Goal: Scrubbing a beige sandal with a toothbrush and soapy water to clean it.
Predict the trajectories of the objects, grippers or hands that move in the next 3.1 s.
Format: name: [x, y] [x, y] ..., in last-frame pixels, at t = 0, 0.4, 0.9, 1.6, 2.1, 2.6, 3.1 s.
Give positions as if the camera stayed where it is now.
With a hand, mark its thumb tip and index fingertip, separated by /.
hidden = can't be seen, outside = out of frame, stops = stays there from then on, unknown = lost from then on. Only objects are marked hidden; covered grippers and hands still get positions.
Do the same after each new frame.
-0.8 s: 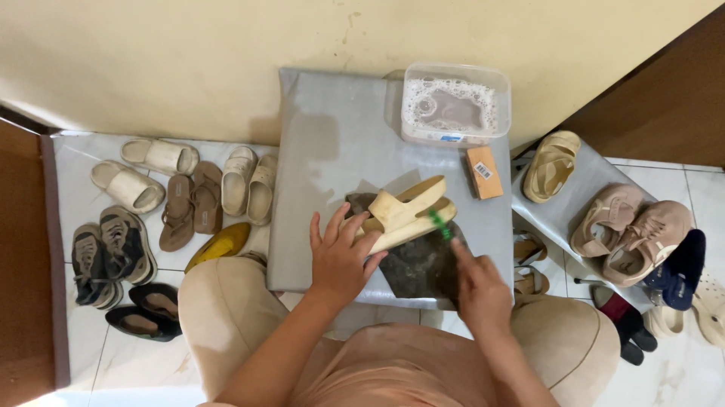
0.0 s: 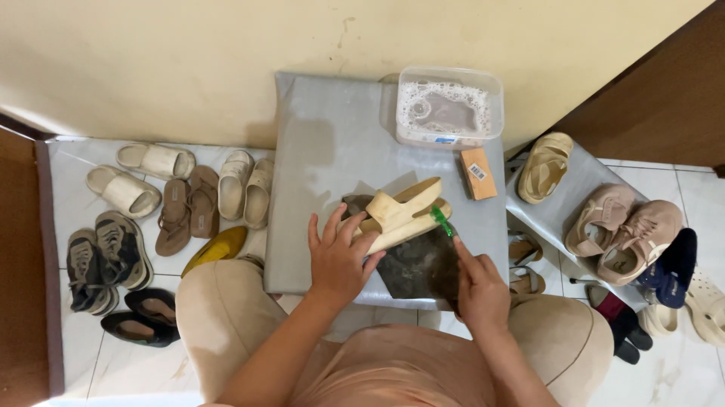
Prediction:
green toothbrush: [446, 226] [444, 228] [414, 242] [423, 236] [419, 239] [450, 226] [434, 230]
right hand: [465, 265]/[459, 241] [459, 270]/[456, 242] [436, 283]/[428, 256] [444, 280]/[437, 253] [438, 279]/[434, 253] [466, 265]/[462, 239] [453, 273]/[446, 245]

